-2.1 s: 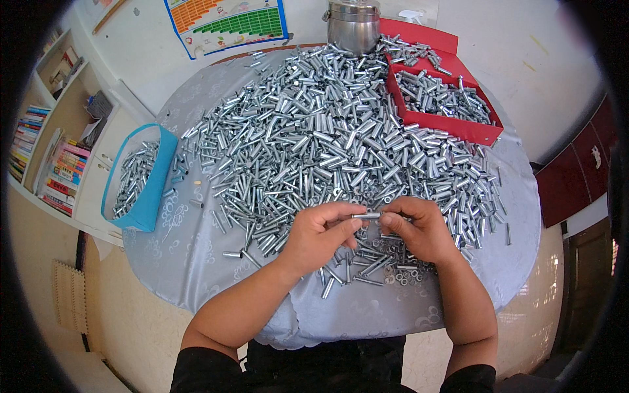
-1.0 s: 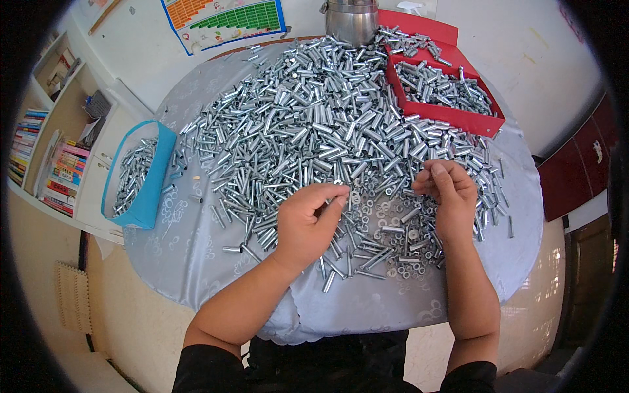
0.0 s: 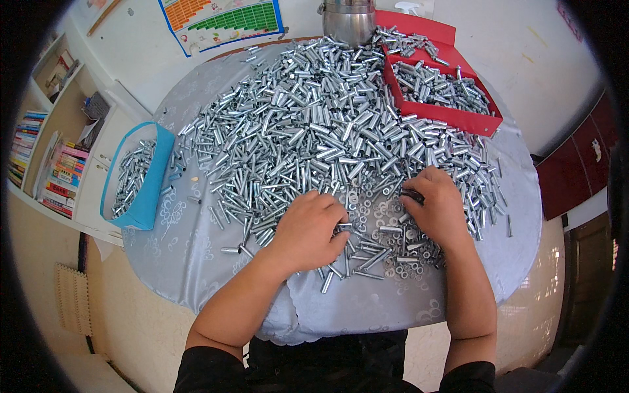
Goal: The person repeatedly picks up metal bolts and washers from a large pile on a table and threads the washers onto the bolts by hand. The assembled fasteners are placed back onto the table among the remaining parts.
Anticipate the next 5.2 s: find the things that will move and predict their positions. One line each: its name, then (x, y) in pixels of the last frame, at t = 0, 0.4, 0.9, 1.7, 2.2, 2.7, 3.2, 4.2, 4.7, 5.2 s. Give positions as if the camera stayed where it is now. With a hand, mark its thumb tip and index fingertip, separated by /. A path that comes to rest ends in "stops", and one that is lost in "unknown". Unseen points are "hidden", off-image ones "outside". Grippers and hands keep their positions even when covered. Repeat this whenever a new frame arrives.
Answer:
silver threaded bolt: (343, 225) (346, 226) (345, 201) (351, 197) (365, 204) stops
silver metal sleeve: hidden (406, 182) (395, 189) (375, 197) (369, 203) (358, 202) stops
left hand: (344, 235)/(341, 223) (350, 230)/(346, 223) (346, 209)/(347, 195) (340, 200)/(344, 191) (357, 219)/(361, 198) (349, 209)/(353, 196) stops
right hand: (410, 198)/(412, 188) (407, 191)/(409, 180) (404, 187)/(401, 180) (390, 204)/(387, 194) (386, 210)/(385, 200) (398, 205)/(399, 199) (395, 214)/(395, 205) (392, 210)/(394, 205) (386, 209)/(386, 203) (384, 214)/(385, 209)

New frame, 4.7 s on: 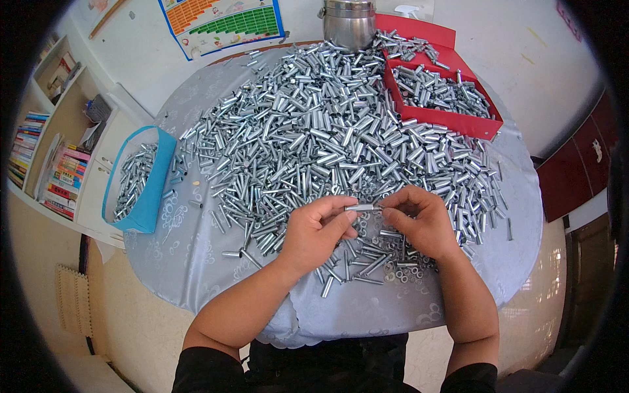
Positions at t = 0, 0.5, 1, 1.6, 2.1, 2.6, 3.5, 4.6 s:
small silver washer: (380, 207) (377, 208) (379, 210) (369, 197) (371, 199) stops

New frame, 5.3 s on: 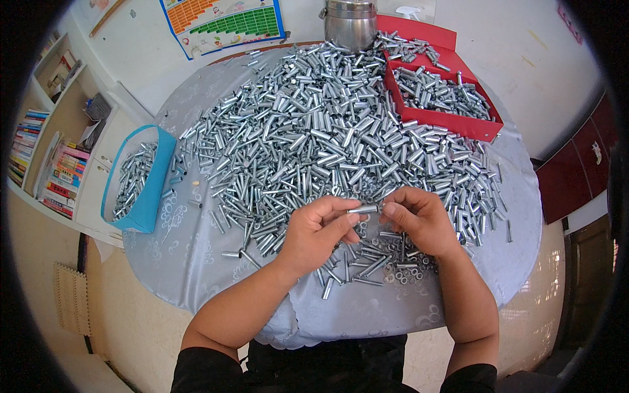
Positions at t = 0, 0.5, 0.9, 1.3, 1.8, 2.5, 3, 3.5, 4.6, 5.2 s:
right hand: (387, 205)/(385, 214) (384, 207)/(381, 206) (382, 217)/(382, 202) (383, 221)/(382, 202) (383, 217)/(383, 213) (386, 219)/(385, 205) (387, 217)/(388, 217) (382, 218)/(384, 208) (383, 221)/(383, 205) (383, 223)/(383, 211)

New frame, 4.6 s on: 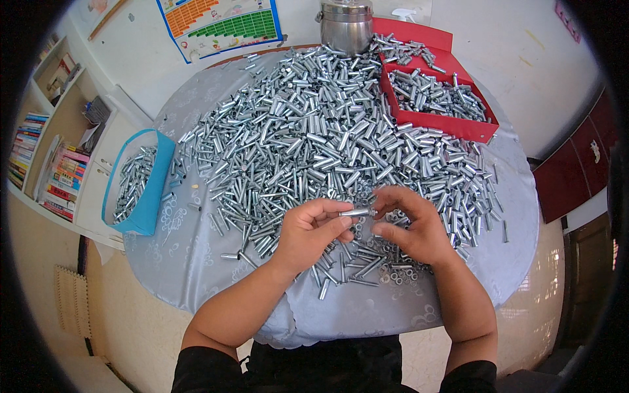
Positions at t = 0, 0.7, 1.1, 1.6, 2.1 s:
silver threaded bolt: (357, 212) (362, 217) (367, 218) (377, 234) hidden
silver metal sleeve: (359, 212) (363, 217) (368, 218) (377, 234) hidden
left hand: (346, 221)/(351, 207) (350, 226)/(355, 212) (353, 230)/(358, 212) (338, 219)/(343, 202) (330, 208)/(334, 199)
right hand: (377, 222)/(377, 207) (377, 225)/(377, 212) (382, 219)/(379, 217) (392, 229)/(387, 225) (449, 168)/(430, 174)

